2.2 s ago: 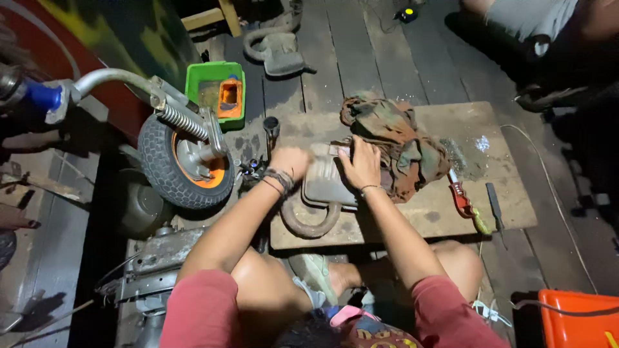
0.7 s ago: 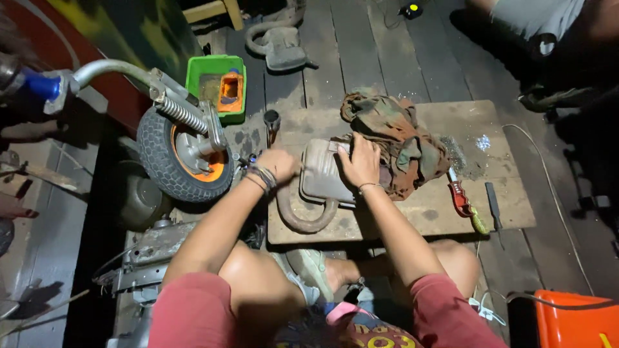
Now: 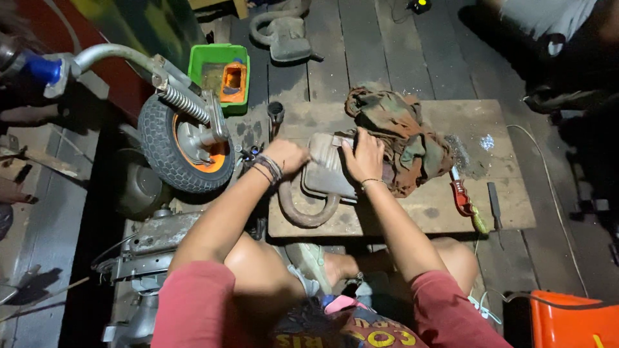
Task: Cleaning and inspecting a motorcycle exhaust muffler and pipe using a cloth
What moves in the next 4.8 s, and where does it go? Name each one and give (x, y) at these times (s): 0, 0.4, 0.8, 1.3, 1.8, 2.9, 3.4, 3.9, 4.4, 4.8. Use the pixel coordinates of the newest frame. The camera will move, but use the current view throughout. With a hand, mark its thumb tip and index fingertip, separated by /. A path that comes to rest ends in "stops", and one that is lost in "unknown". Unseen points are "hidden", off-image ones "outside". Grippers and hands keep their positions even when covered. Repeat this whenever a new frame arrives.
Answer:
small folded piece of sandpaper: (313, 158) (323, 149) (324, 155) (325, 161) hidden (322, 166) (319, 139) (310, 136) (319, 156) (319, 169)
left hand: (307, 162)/(299, 163) (316, 148)/(307, 149) (299, 139)/(295, 142) (320, 161)/(311, 161) (319, 158)/(314, 161) (315, 162)/(308, 163) (309, 145)/(301, 151) (305, 135)/(295, 141) (314, 152)/(307, 154) (314, 162)/(302, 165)

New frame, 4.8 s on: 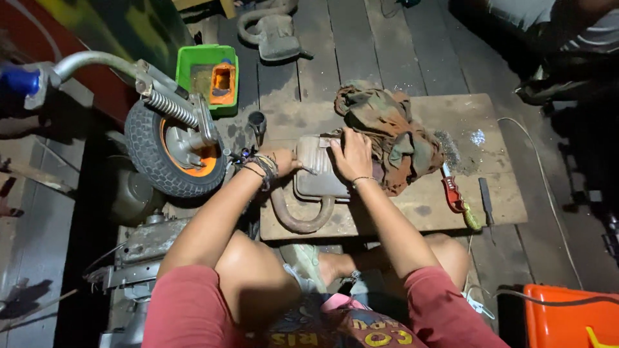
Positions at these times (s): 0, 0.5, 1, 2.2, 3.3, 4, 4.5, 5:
rusty exhaust muffler with curved pipe: (320, 174) (314, 177) (314, 177) (309, 181) (311, 178) stops
small folded piece of sandpaper: (308, 169) (305, 161) (301, 153) hidden (303, 130) (309, 146) (311, 145) (305, 141)
left hand: (301, 162)/(290, 166) (280, 143)/(277, 149) (292, 145)/(285, 149) (282, 131)/(281, 133) (296, 128)/(293, 133) (305, 148)/(293, 145) (308, 145)/(293, 143) (300, 141)/(287, 141)

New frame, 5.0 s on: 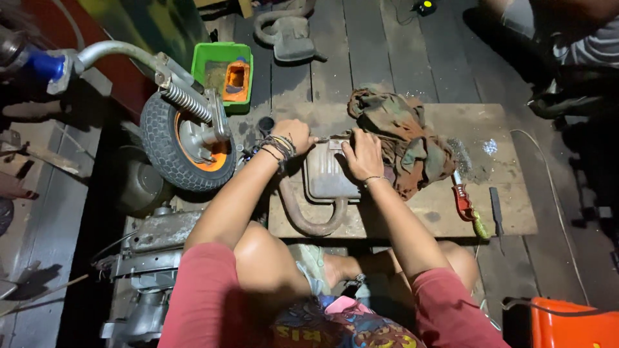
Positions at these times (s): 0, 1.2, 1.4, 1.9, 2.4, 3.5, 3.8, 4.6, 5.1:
small folded piece of sandpaper: (320, 140) (327, 145) (324, 137) (323, 123) (339, 141) (345, 145) (346, 145) (386, 129) (362, 136)
left hand: (316, 139)/(302, 139) (319, 141)/(309, 138) (320, 133)/(310, 132) (311, 121)/(305, 133) (334, 150)/(335, 149) (331, 177)/(319, 146) stops
right hand: (343, 144)/(351, 132) (344, 144)/(350, 134) (345, 144)/(352, 134) (374, 133)/(384, 118) (339, 146)/(339, 146) (351, 151)/(360, 149) (359, 147)/(367, 143) (382, 132)/(393, 133) (357, 140)/(364, 140)

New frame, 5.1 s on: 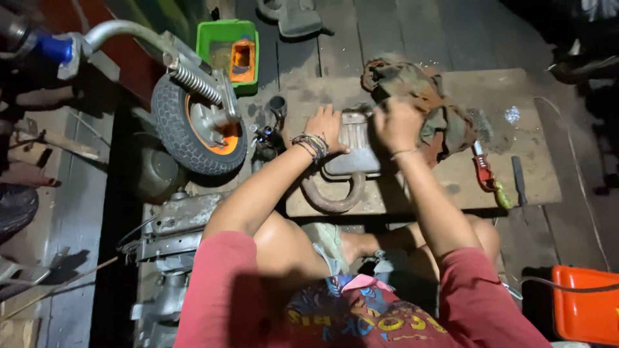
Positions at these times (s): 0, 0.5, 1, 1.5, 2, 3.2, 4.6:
rusty exhaust muffler with curved pipe: (352, 150) (351, 151) (354, 149) (350, 149) (352, 148) (351, 145) (359, 139)
small folded piece of sandpaper: (381, 106) (356, 114) (398, 98) (360, 137) (380, 130) (395, 108) (412, 103)
left hand: (348, 152)/(337, 118) (348, 152)/(336, 119) (347, 151)/(336, 120) (347, 153)/(335, 120) (349, 152)/(337, 116) (261, 83)/(245, 91) (267, 80)/(274, 87)
right hand: (375, 112)/(384, 111) (363, 116)/(372, 112) (391, 101)/(401, 102) (366, 141)/(373, 136) (382, 132)/(392, 132) (400, 113)/(401, 117) (422, 107)/(422, 116)

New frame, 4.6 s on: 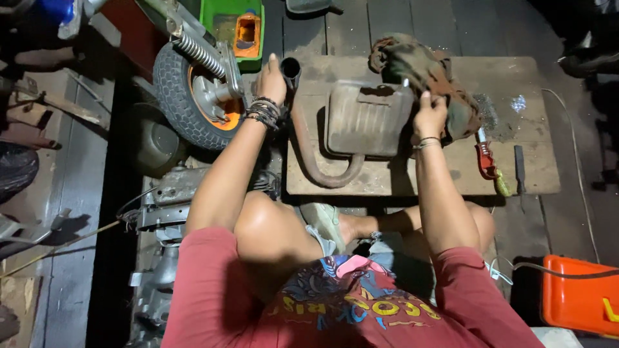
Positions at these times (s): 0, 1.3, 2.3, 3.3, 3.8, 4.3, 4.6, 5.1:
rusty exhaust muffler with curved pipe: (362, 122) (379, 123) (377, 151) (371, 125) (364, 134) (361, 134) (359, 135) (353, 136)
small folded piece of sandpaper: (418, 87) hidden hidden hidden hidden (444, 126) (373, 130) (353, 99)
left hand: (270, 54)/(277, 64) (338, 79)/(321, 56) (306, 149)/(299, 144) (297, 126)/(288, 118) (291, 155)/(295, 133) (294, 140)/(289, 128) (320, 123)/(313, 116) (348, 137)/(335, 88)
right hand: (428, 91)/(427, 101) (455, 106)/(450, 109) (448, 139)/(444, 139) (451, 121)/(444, 126) (437, 137)/(435, 141) (436, 124)/(442, 123) (379, 126)/(381, 117) (358, 95)/(366, 89)

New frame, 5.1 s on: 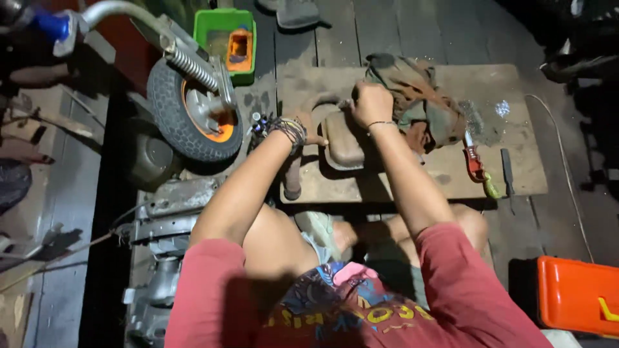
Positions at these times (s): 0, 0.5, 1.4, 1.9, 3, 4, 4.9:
small folded piece of sandpaper: (347, 104) (339, 123) (350, 113) (361, 125) (345, 137) hidden (337, 128)
left hand: (344, 141)/(328, 94) (316, 139)/(299, 132) (307, 131)/(305, 113) (307, 126)/(298, 133) (303, 128)/(295, 131) (321, 129)/(304, 125) (327, 134)/(305, 127)
right hand: (352, 101)/(359, 94) (338, 128)/(346, 117) (356, 110)/(363, 104) (360, 132)/(366, 127) (345, 156)/(342, 147) (336, 140)/(344, 143) (338, 132)/(344, 133)

